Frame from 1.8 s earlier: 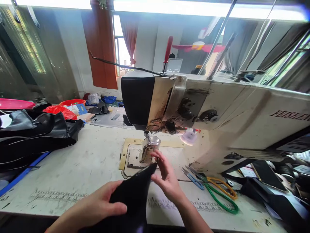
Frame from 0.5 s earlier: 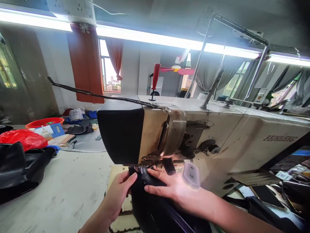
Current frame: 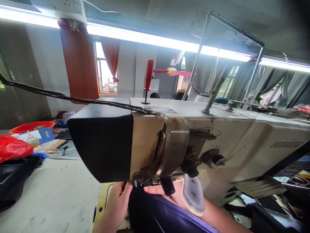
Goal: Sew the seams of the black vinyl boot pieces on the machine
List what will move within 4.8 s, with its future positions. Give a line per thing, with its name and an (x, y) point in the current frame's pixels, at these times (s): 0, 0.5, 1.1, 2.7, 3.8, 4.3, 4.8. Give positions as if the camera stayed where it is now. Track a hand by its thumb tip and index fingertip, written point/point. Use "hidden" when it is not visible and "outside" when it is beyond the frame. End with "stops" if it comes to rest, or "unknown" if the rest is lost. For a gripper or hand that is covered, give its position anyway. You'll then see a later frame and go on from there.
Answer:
black vinyl boot upper: (155, 214) (154, 210) (153, 212) outside (133, 213) (137, 210) (141, 207)

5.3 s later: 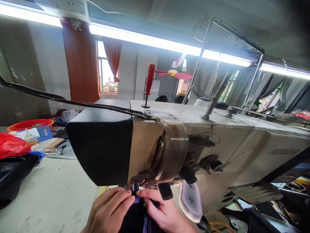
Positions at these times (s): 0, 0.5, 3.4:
left hand: (126, 199)/(135, 197) (125, 191)/(133, 192) (135, 195)/(136, 181)
right hand: (146, 198)/(136, 195) (145, 194)/(136, 197) (150, 207)/(133, 196)

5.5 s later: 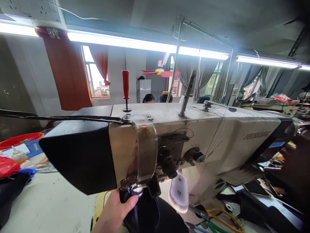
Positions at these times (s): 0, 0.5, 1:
black vinyl boot upper: (150, 215) (150, 216) (136, 220)

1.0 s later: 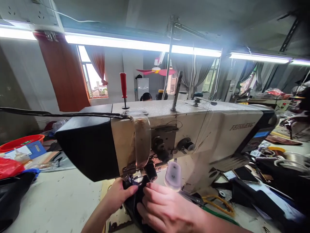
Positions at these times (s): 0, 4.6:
black vinyl boot upper: (138, 204) (124, 205)
left hand: (139, 185)/(141, 178) (120, 205)/(129, 195)
right hand: (148, 220)/(142, 213) (130, 192)/(134, 209)

